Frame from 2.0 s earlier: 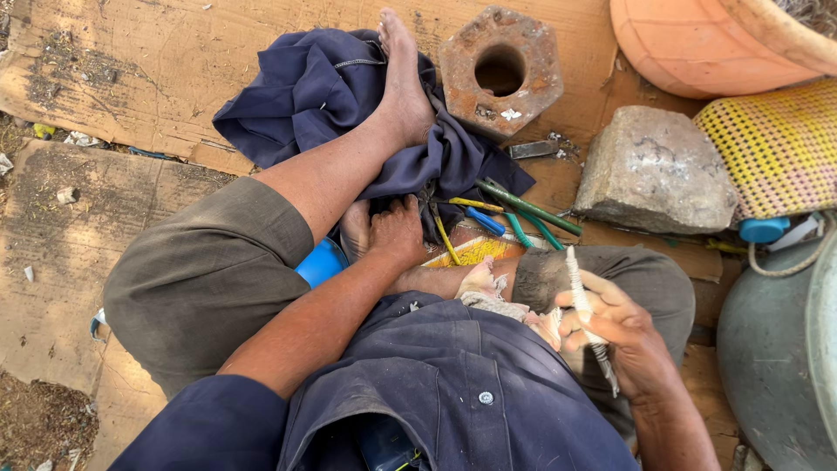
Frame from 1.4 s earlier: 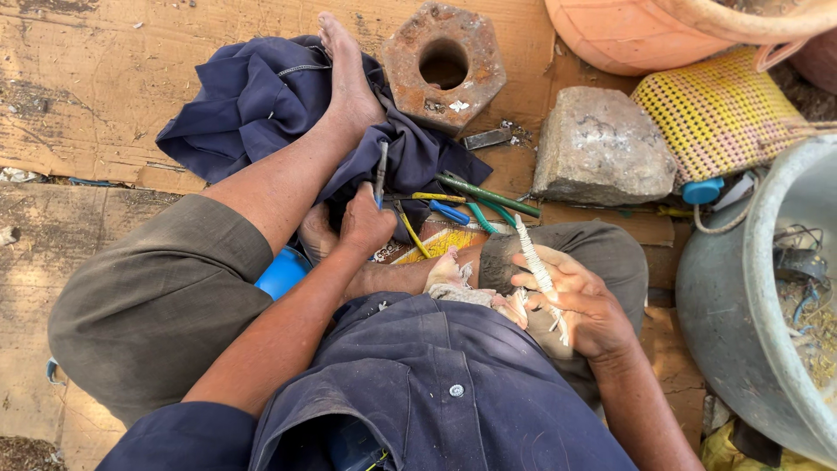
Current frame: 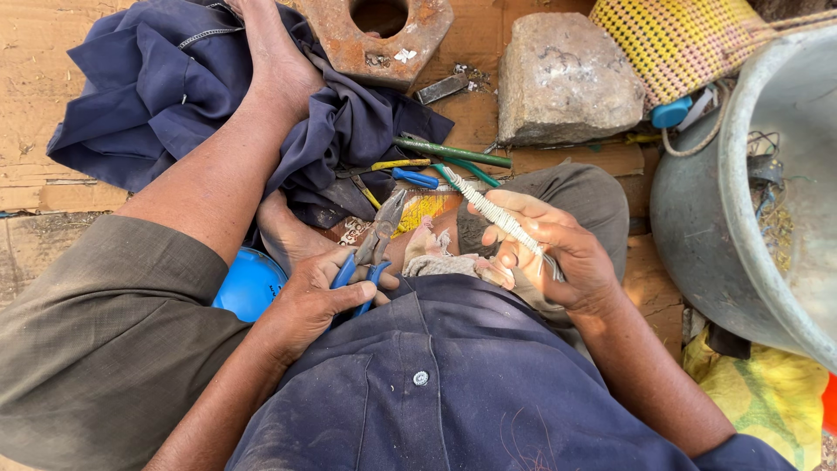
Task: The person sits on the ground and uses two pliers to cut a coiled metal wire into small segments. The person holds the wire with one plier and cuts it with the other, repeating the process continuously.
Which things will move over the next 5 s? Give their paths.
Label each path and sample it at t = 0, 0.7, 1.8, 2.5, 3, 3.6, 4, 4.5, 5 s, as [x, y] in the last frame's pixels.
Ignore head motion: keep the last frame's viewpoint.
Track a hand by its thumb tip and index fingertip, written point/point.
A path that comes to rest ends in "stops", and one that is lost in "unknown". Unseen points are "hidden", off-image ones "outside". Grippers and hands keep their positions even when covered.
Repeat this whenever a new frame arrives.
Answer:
coiled metal wire bundle: [502, 220] [484, 216] [442, 215] [431, 222] [422, 232] [404, 220] [342, 168] [362, 167] [366, 171]
blue-handled pliers: [370, 251] [371, 253] [366, 249] [368, 258] [362, 264] [358, 256] [303, 226] [320, 226] [313, 221]
left hand: [372, 288]/[386, 265] [368, 292]/[377, 250] [360, 288]/[371, 245] [358, 300]/[365, 261] [355, 308]/[366, 270] [365, 287]/[366, 269] [332, 248]/[325, 252] [347, 252]/[345, 250] [342, 252]/[339, 238]
right hand: [532, 222]/[488, 200] [519, 216]/[478, 198] [470, 231]/[437, 201] [453, 259]/[429, 214] [437, 260]/[415, 217] [428, 230]/[408, 203] [473, 162]/[472, 159] [453, 181]/[452, 162] [461, 190]/[444, 170]

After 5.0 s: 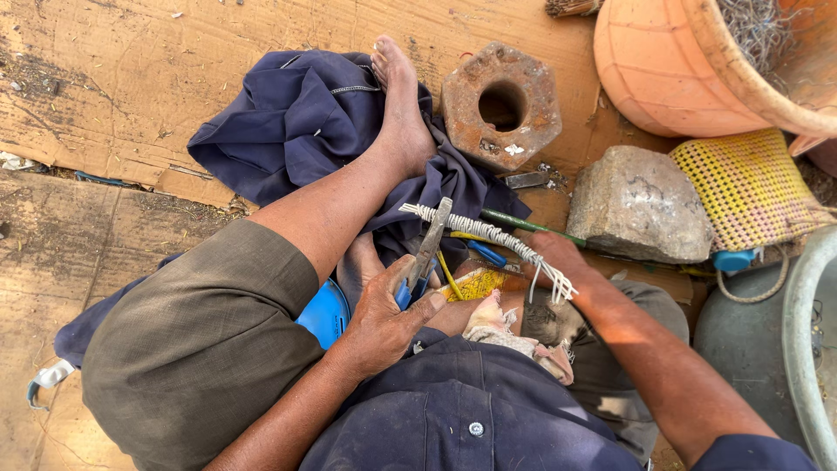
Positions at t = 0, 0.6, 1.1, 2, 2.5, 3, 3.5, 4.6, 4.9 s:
coiled metal wire bundle: [487, 232] [484, 242] [475, 227] [472, 225] [488, 241] [490, 246] [485, 249] [430, 212] [402, 200]
blue-handled pliers: [422, 262] [416, 265] [408, 261] [409, 262] [426, 268] [429, 272] [425, 270] [391, 249] [374, 242]
green-handled pliers: hidden [538, 272] [543, 301] [523, 315] [605, 300] [599, 309] [588, 304] [463, 332] [426, 318]
left hand: [445, 300]/[439, 284] [442, 298]/[434, 279] [435, 293]/[424, 277] [430, 293]/[420, 278] [439, 298]/[420, 268] [437, 303]/[421, 273] [428, 311]/[419, 292] [396, 273]/[381, 266] [395, 268]/[378, 264]
right hand: [528, 261]/[515, 237] [541, 297]/[543, 280] [532, 324]/[543, 324] [523, 344]/[521, 353] [607, 341]/[608, 302] [612, 343]/[608, 298] [600, 333]/[610, 314] [515, 312]/[498, 359] [476, 288]/[462, 334]

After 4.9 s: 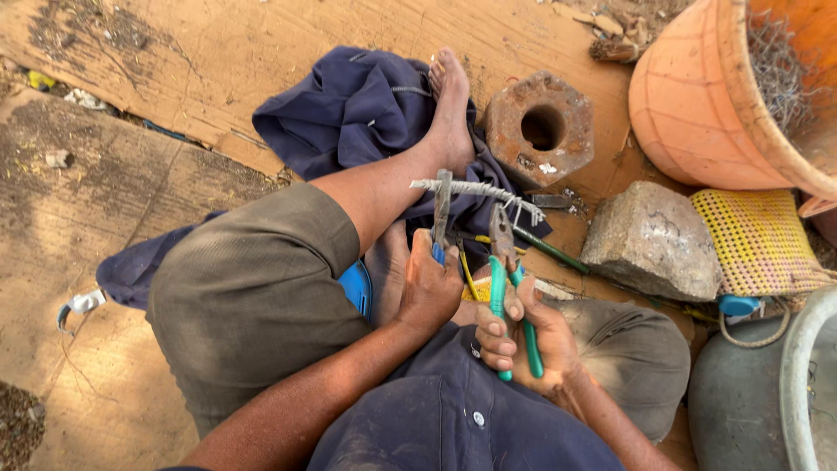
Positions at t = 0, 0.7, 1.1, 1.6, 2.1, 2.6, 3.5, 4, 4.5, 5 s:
coiled metal wire bundle: [479, 190] [540, 237] [526, 217] [544, 233] [537, 212] [538, 226] [528, 227] [522, 228] [518, 229] [524, 236]
blue-handled pliers: [439, 225] [476, 250] [474, 241] [486, 249] [478, 233] [484, 242] [480, 243] [476, 246] [477, 246] [485, 245]
green-handled pliers: [509, 281] [614, 350] [555, 318] [612, 324] [618, 334] [643, 305] [609, 292] [598, 295] [594, 299] [576, 317]
left hand: [453, 252]/[439, 246] [456, 268]/[459, 241] [454, 260]/[453, 242] [460, 272]/[464, 245] [484, 267]/[474, 258] [485, 278]/[473, 268] [482, 275]/[471, 266] [478, 276]/[463, 260] [470, 277]/[456, 257] [464, 276]/[455, 257]
right hand: [534, 278]/[518, 316] [633, 355]/[608, 383] [566, 326]/[531, 314] [639, 334]/[598, 346] [639, 377]/[606, 381] [641, 358]/[649, 313] [631, 339]/[640, 321] [623, 334]/[626, 319] [596, 343]/[609, 326] [573, 328]/[559, 351]

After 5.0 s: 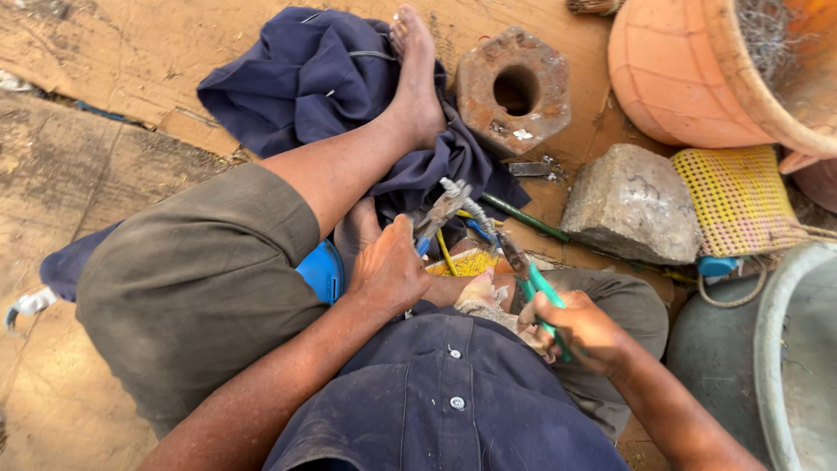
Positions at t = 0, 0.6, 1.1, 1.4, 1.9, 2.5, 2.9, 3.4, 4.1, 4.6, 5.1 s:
coiled metal wire bundle: [473, 209] [448, 201] [445, 201] [449, 202] [447, 203] [461, 198] [476, 197] [491, 209] [492, 231] [495, 221] [472, 204]
blue-handled pliers: [433, 222] [414, 222] [411, 222] [414, 222] [415, 222] [419, 221] [428, 219] [434, 229] [443, 242] [443, 239] [428, 226]
green-handled pliers: [532, 285] [518, 258] [515, 254] [513, 257] [514, 258] [783, 138] [765, 135] [586, 251] [573, 269] [537, 301] [518, 308]
left hand: [414, 258]/[403, 239] [403, 265]/[392, 248] [409, 259]/[391, 246] [402, 264]/[392, 250] [402, 262]/[391, 246] [429, 253]/[412, 252] [436, 257]/[425, 259] [445, 266]/[434, 265] [441, 279]/[427, 274] [443, 274]/[434, 258] [415, 262]/[405, 242]
right hand: [530, 297]/[518, 321] [528, 288]/[542, 284] [525, 292]/[536, 278] [529, 287]/[541, 280] [521, 295]/[537, 278] [715, 177]/[720, 185] [726, 156]/[730, 156] [582, 297]/[587, 265] [596, 305]/[593, 276] [555, 330]/[541, 349] [542, 334]/[537, 342]

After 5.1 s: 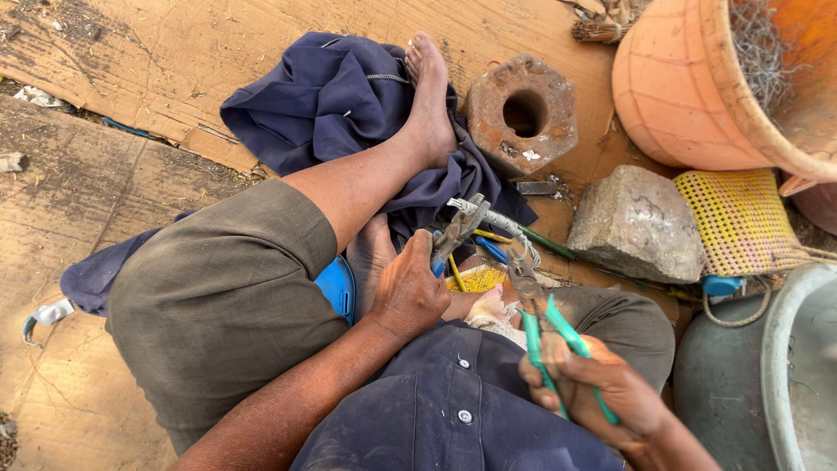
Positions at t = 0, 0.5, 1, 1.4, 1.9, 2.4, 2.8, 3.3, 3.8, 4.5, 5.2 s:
coiled metal wire bundle: [497, 220] [515, 253] [492, 227] [489, 218] [483, 211] [459, 193] [447, 183] [455, 188] [470, 179] [493, 196] [496, 210]
blue-handled pliers: [451, 239] [459, 254] [447, 246] [448, 237] [440, 232] [424, 220] [407, 215] [414, 220] [422, 227] [437, 238] [440, 246]
green-handled pliers: [545, 327] [628, 301] [535, 319] [574, 335] [552, 333] [534, 258] [576, 264] [552, 259] stops
yellow-handled cutters: [463, 253] [463, 253] [463, 253] [463, 253] [463, 253] [463, 253] [463, 253] [449, 241] [525, 266] [526, 255] [521, 269]
left hand: [437, 275]/[428, 254] [441, 290]/[439, 257] [444, 286]/[437, 276] [438, 276]/[427, 256] [432, 270]/[421, 245] [416, 259]/[399, 235] [423, 253]/[411, 253] [433, 255]/[424, 256] [443, 252]/[435, 256] [458, 264]/[451, 266] [459, 276]/[449, 270]
right hand: [565, 354]/[560, 361] [633, 336]/[618, 310] [530, 356]/[547, 366] [578, 375]/[604, 397] [559, 376]/[559, 393] [553, 285]/[554, 273] [511, 255]/[520, 245] [456, 252]/[472, 240] [532, 299]/[509, 295] [523, 290]/[502, 286] [534, 281]/[497, 286]

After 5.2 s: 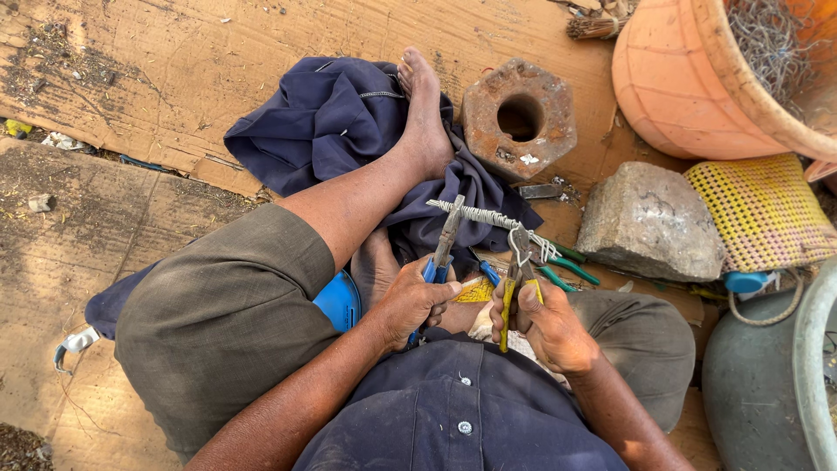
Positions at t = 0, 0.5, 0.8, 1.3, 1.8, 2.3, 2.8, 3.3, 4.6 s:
coiled metal wire bundle: [492, 218] [496, 230] [496, 231] [460, 212] [451, 200] [425, 187] [431, 192] [427, 189] [438, 194]
blue-handled pliers: [439, 258] [441, 257] [444, 259] [420, 245] [414, 235] [394, 232] [399, 233] stops
yellow-handled cutters: [518, 277] [526, 290] [531, 304] [582, 277] [648, 169] [537, 240] stops
left hand: [460, 287]/[450, 281] [456, 295]/[449, 285] [455, 298]/[450, 288] [438, 281]/[427, 275] [433, 269]/[421, 265] [422, 257]/[411, 260] [426, 260]/[417, 263] [425, 258]/[414, 262] [431, 254]/[421, 261]
right hand: [534, 288]/[499, 295] [519, 311]/[515, 327] [536, 324]/[514, 329] [580, 308]/[558, 316] [633, 194]/[627, 196] [493, 263]/[500, 253] [431, 297]/[442, 300] [477, 261]/[481, 270] [511, 267]/[504, 263]

